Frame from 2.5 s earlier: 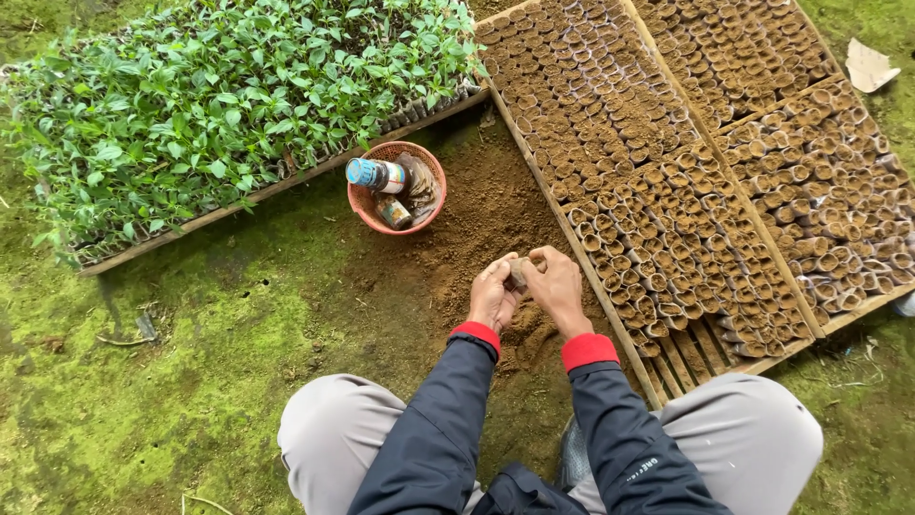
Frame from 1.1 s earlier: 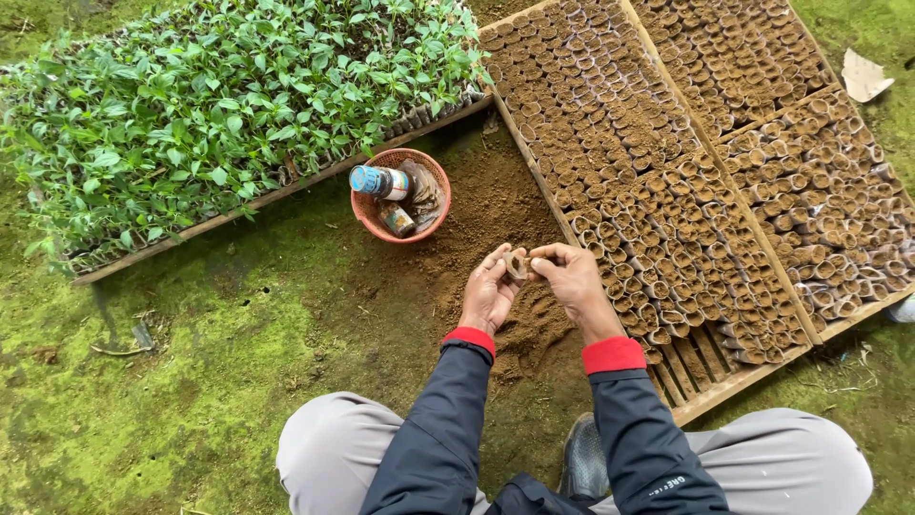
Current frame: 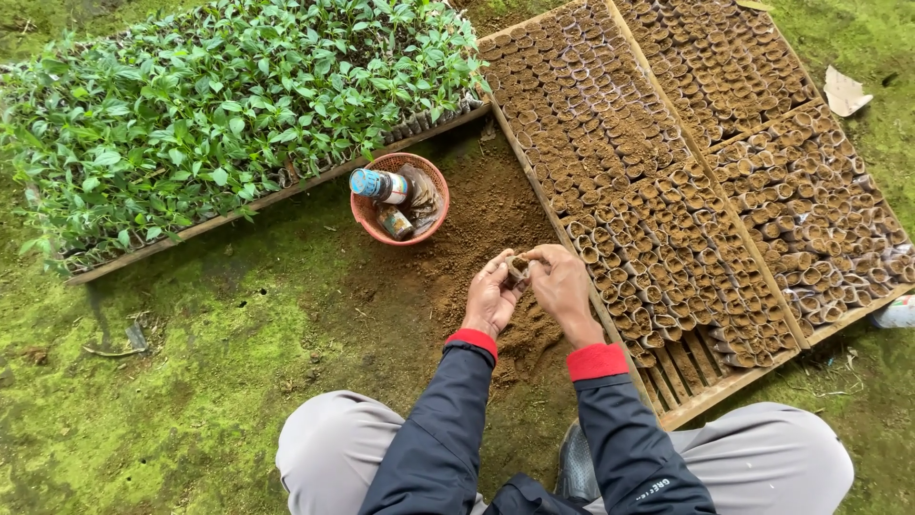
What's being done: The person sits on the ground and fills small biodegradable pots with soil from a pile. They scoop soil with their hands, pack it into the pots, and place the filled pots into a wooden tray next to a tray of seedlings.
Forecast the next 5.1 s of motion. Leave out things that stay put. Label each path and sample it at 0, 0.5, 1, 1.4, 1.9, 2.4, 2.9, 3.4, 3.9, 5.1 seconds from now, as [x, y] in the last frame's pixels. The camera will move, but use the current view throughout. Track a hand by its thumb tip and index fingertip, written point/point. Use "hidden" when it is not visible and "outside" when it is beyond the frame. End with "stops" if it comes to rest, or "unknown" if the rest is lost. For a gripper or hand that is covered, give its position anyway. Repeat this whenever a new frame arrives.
small soil-filled seedling pot: [518, 270] [510, 266] [503, 265] [507, 267] [517, 268] [517, 269] [517, 269] [503, 267] [489, 265] [501, 267]
left hand: [503, 264]/[507, 250] [495, 262]/[500, 249] [488, 260]/[496, 250] [491, 259]/[498, 249] [498, 261]/[504, 250] [501, 260]/[507, 250] [500, 262]/[506, 252] [485, 260]/[494, 253] [474, 259]/[483, 251] [483, 260]/[491, 249]
right hand: [531, 266]/[522, 259] [523, 256]/[522, 253] [495, 326]/[506, 294] [516, 320]/[512, 316] [533, 262]/[534, 252] [533, 264]/[525, 256] [539, 267]/[520, 257] [530, 265]/[529, 258] [493, 328]/[494, 295] [513, 261]/[507, 254]

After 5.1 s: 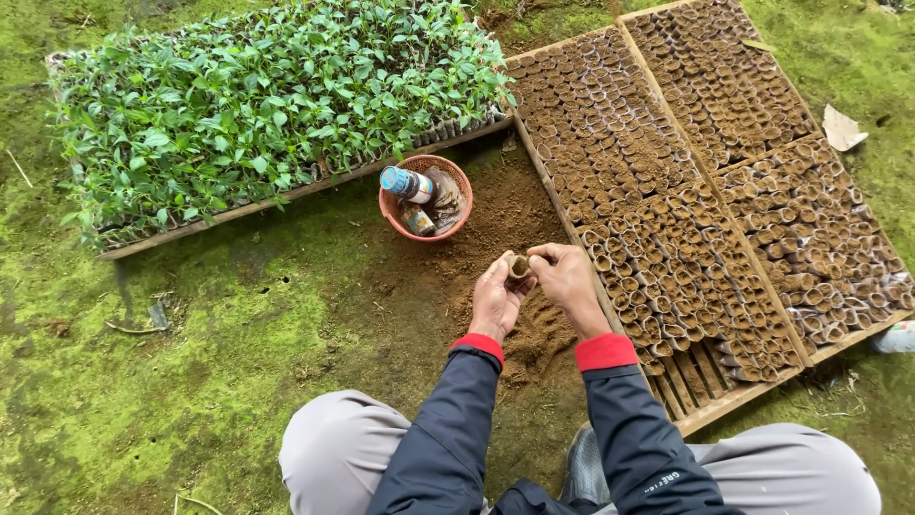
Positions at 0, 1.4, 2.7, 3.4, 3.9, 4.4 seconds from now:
small soil-filled seedling pot: [519, 267] [511, 264] [572, 299] [662, 348] [642, 336] [625, 336]
left hand: [500, 261]/[508, 252] [492, 257]/[503, 249] [557, 285]/[565, 275] [628, 347]/[626, 348] [630, 350]/[623, 343] [623, 352]/[607, 340]
right hand: [533, 260]/[527, 253] [519, 338]/[527, 324] [580, 294]/[579, 287] [676, 345]/[674, 337] [650, 333]/[649, 327] [633, 331]/[630, 327]

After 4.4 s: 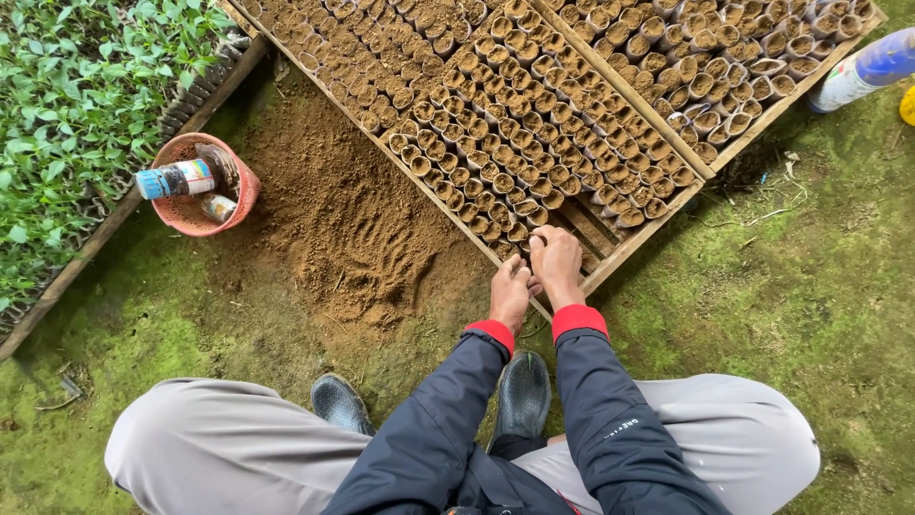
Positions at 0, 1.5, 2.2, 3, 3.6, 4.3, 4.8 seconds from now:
small soil-filled seedling pot: [533, 243] [605, 279] stops
left hand: [524, 269]/[514, 255] [417, 297]/[420, 287] [393, 304]/[396, 293] [363, 311]/[368, 302] [398, 288]/[399, 281] [412, 284]/[419, 278] [397, 282]/[403, 276]
right hand: [533, 239]/[532, 234] [443, 264]/[444, 248] [408, 292]/[407, 280] [378, 291]/[381, 277] [400, 281]/[403, 269] [431, 266]/[431, 255] [424, 265]/[424, 268]

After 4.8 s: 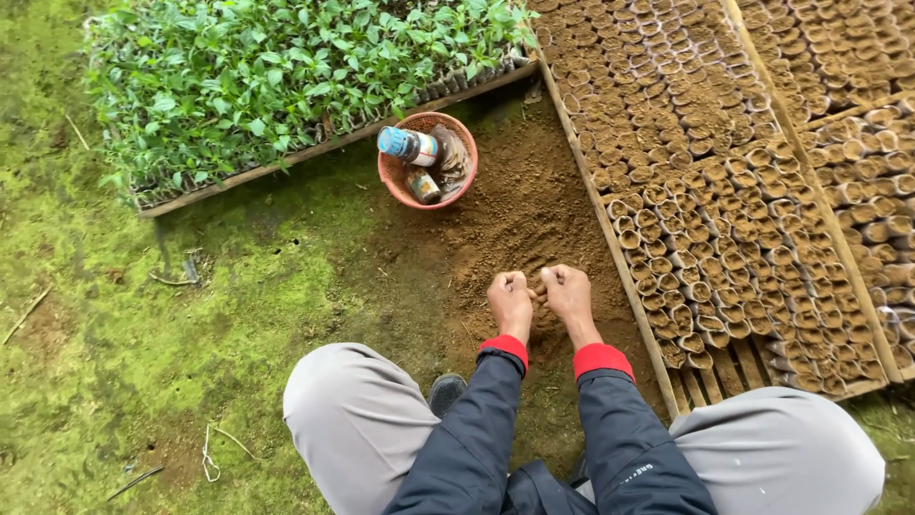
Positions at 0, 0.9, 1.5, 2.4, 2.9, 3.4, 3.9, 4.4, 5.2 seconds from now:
flat pale pot sleeve: hidden hidden hidden hidden hidden [431, 139] [504, 204] [547, 251] [571, 267]
left hand: [520, 278]/[525, 276] [530, 292]/[533, 289] [535, 281]/[534, 277] [460, 193]/[463, 196] [453, 143]/[443, 149] [433, 143]/[435, 149] [493, 204]/[493, 216] [543, 241]/[543, 251] [581, 273]/[567, 268]
right hand: [544, 274]/[540, 278] [522, 259]/[518, 262] [532, 260]/[529, 261] [528, 257]/[526, 255] [548, 266]/[547, 264] [545, 271]/[543, 270] [557, 245]/[554, 239] [562, 257]/[562, 248] [579, 271]/[574, 267]

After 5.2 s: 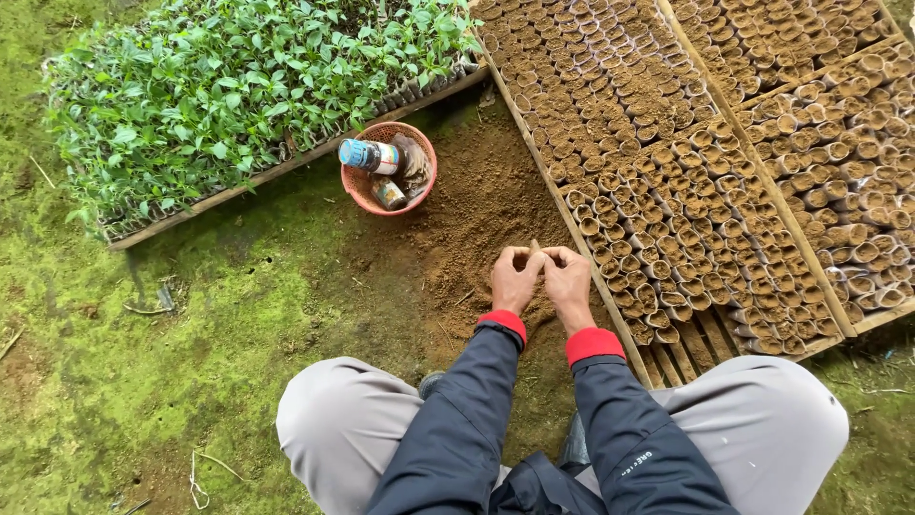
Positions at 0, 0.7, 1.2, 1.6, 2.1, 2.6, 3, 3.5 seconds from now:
flat pale pot sleeve: [535, 253] [521, 257] [508, 255] [498, 245] [522, 246] [524, 247] [521, 250] [523, 255]
left hand: [545, 258]/[532, 255] [517, 257]/[519, 262] [499, 259]/[502, 258] [498, 255]/[499, 251] [515, 258]/[517, 258] stops
right hand: [543, 256]/[538, 253] [541, 262]/[541, 260] [501, 319]/[514, 282] [523, 300]/[520, 298] [521, 254]/[528, 254] [528, 261]/[531, 257] [537, 256]/[537, 254] [532, 250]/[531, 247]

